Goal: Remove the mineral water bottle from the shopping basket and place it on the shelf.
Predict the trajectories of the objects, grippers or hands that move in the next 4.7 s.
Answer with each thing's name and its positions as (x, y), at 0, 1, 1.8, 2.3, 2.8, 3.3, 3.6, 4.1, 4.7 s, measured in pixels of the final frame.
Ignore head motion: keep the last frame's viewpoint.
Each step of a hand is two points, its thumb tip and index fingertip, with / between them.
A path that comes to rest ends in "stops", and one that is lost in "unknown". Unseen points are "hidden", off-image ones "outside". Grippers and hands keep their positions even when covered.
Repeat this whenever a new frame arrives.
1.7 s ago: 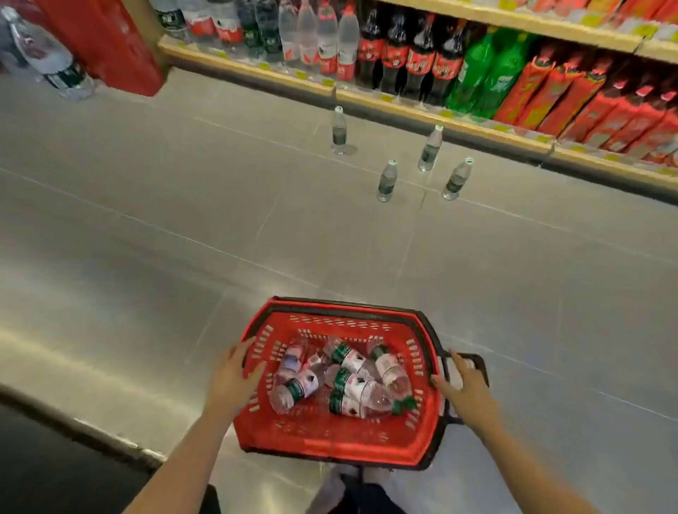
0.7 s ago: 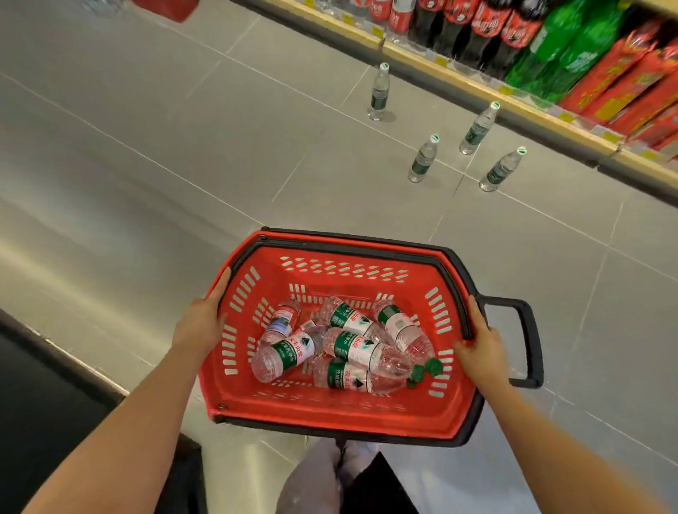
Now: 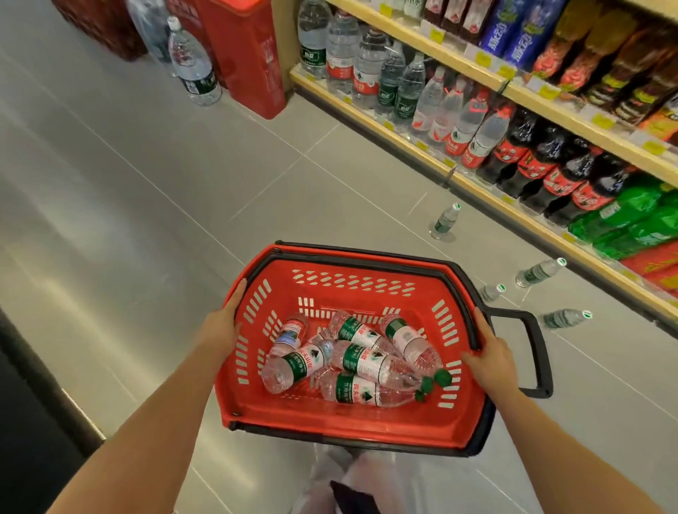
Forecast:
red shopping basket: (355, 349) (293, 112) (310, 100) (311, 97) stops
green-capped water bottle: (300, 365) (300, 365) (300, 365) (300, 365) (300, 365) (296, 108) (296, 106) (296, 104) outside
green-capped water bottle: (378, 367) (378, 367) (378, 367) (378, 367) (378, 367) (378, 367) (378, 367) (321, 113) outside
left hand: (244, 314)/(242, 276) (226, 71)/(232, 41) (268, 67)/(280, 45) (273, 64)/(281, 46) (290, 67)/(296, 65) (293, 109)/(298, 102) (293, 106)/(297, 100) (292, 104)/(296, 98) outside
right hand: (456, 344)/(475, 303) (356, 112)/(377, 89) (350, 104)/(367, 89) (346, 100)/(366, 89) (319, 90)/(331, 90) (329, 126)/(332, 124) (325, 123)/(331, 116) (315, 94)/(322, 95) outside

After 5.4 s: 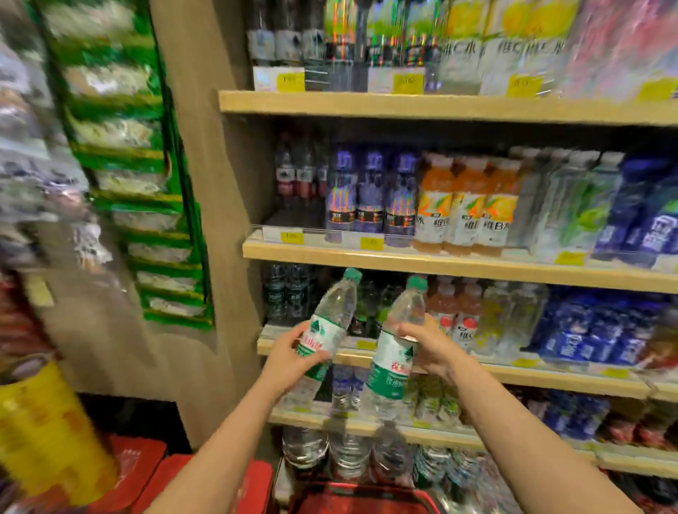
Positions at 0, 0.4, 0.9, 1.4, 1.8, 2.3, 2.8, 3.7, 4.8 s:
green-capped water bottle: (325, 331) (285, 216) (199, 30) outside outside outside outside (271, 17) (282, 22)
green-capped water bottle: (396, 350) (383, 216) (314, 65) outside (235, 21) (219, 6) (228, 5) (239, 16) (252, 19)
left hand: (330, 357)/(317, 326) (288, 241)/(276, 213) (226, 78)/(197, 21) outside (169, 0)/outside (207, 20)/outside (247, 7)/outside (248, 51)/(234, 23) (255, 44)/(256, 35)
right hand: (390, 337)/(388, 318) (373, 181)/(382, 165) (303, 67)/(331, 30) outside (221, 10)/(257, 1) outside outside (266, 49)/(282, 5) (286, 69)/(293, 63)

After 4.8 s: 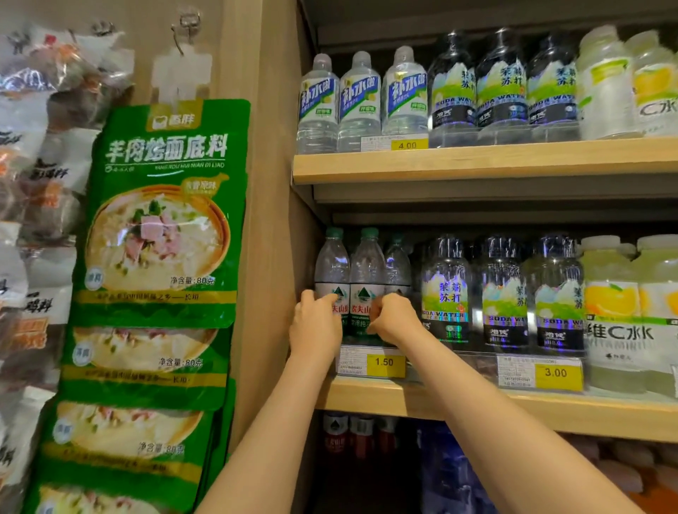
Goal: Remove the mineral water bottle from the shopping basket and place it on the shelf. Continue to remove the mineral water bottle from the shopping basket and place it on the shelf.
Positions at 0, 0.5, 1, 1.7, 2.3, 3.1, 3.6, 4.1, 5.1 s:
left hand: (334, 308)/(332, 295) (329, 314)/(324, 317) outside/(419, 507) outside unknown
right hand: (365, 328)/(372, 320) (367, 329)/(374, 324) outside unknown

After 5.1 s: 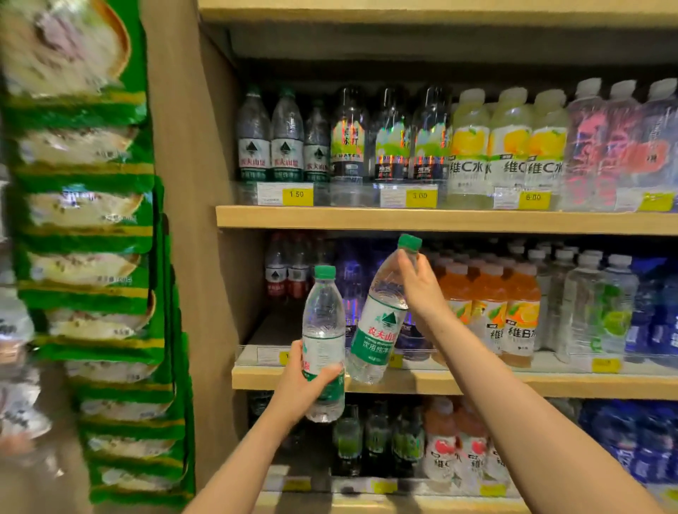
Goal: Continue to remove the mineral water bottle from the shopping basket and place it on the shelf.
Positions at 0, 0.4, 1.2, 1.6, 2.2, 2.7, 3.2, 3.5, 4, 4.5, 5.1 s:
green-capped water bottle: (323, 344) (327, 339) (300, 302) (237, 165) (224, 125) (224, 129) (240, 129) (259, 112) (237, 138) (241, 142) (241, 142)
green-capped water bottle: (382, 313) (378, 293) (352, 244) (301, 118) (301, 133) (311, 138) (316, 143) stops
left hand: (344, 364)/(324, 343) (352, 368)/(337, 332) (323, 322)/(299, 298) (268, 197)/(234, 171) (257, 157)/(219, 130) (256, 161)/(217, 130) (269, 161)/(235, 132) (263, 168)/(228, 135) (248, 185)/(221, 150) (279, 179)/(279, 163) (267, 184)/(241, 149)
right hand: (397, 252)/(393, 253) (387, 230)/(385, 231) (338, 261)/(366, 211) (275, 126)/(303, 76) (285, 142)/(305, 97) (300, 174)/(303, 138) (240, 96)/(245, 100) (249, 109)/(265, 76) (224, 116)/(247, 107) (297, 160)/(288, 148) (303, 170)/(300, 159)

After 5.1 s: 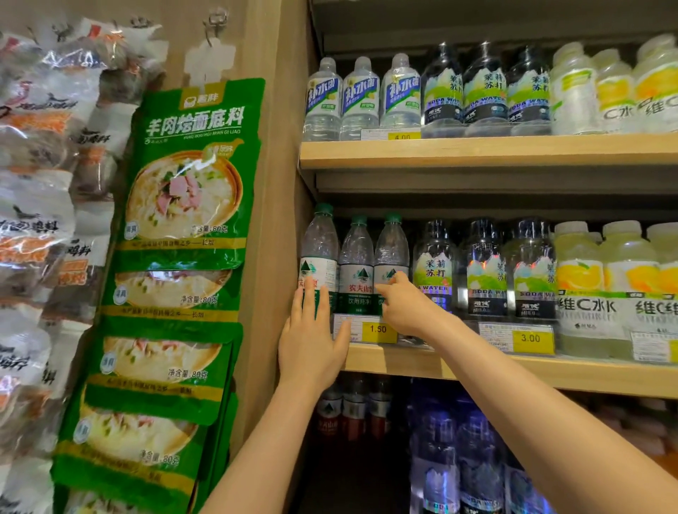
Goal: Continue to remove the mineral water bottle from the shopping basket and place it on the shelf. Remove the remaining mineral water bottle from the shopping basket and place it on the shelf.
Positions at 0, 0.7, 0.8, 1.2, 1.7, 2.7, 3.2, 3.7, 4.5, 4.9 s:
green-capped water bottle: hidden hidden hidden hidden hidden hidden hidden outside outside (403, 349)
left hand: (346, 316)/(321, 279) (355, 358)/(342, 324) (385, 410)/(376, 376) outside unknown
right hand: (384, 300)/(378, 287) (393, 329)/(377, 316) (436, 395)/(419, 380) outside unknown

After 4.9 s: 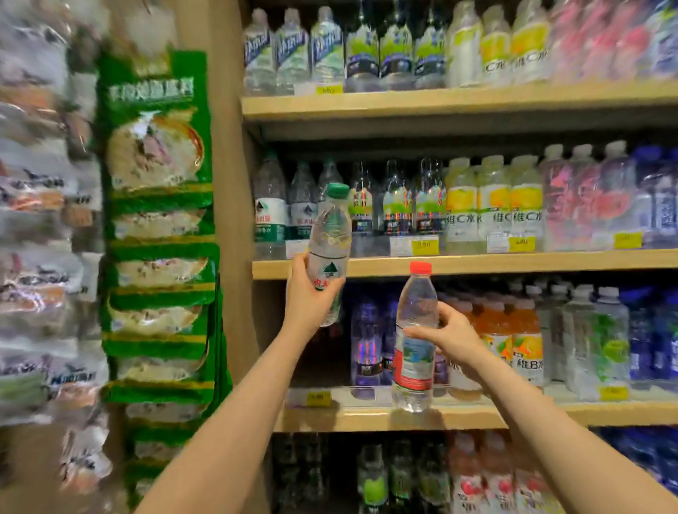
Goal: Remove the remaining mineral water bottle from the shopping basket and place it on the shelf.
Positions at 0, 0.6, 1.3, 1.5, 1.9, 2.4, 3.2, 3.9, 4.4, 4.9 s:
green-capped water bottle: (328, 254) (308, 188) (303, 206) stops
red-capped water bottle: (415, 337) (389, 264) (382, 268) (380, 272) (380, 272) (391, 312) (378, 343) (294, 327) (281, 335) (282, 334)
left hand: (344, 277)/(320, 256) (323, 196)/(296, 184) (322, 222)/(287, 202) (319, 220)/(286, 199) (311, 223)/(287, 214) (398, 362)/(397, 335) (399, 400)/(380, 371) (288, 393)/(282, 373) (288, 398)/(285, 376) (294, 402)/(290, 383)
right hand: (407, 332)/(412, 310) (381, 256)/(391, 235) (373, 259)/(381, 239) (372, 264)/(380, 242) (372, 263)/(378, 243) (385, 305)/(387, 285) (377, 343)/(379, 318) (286, 342)/(298, 328) (271, 344)/(289, 330) (290, 356)/(303, 336)

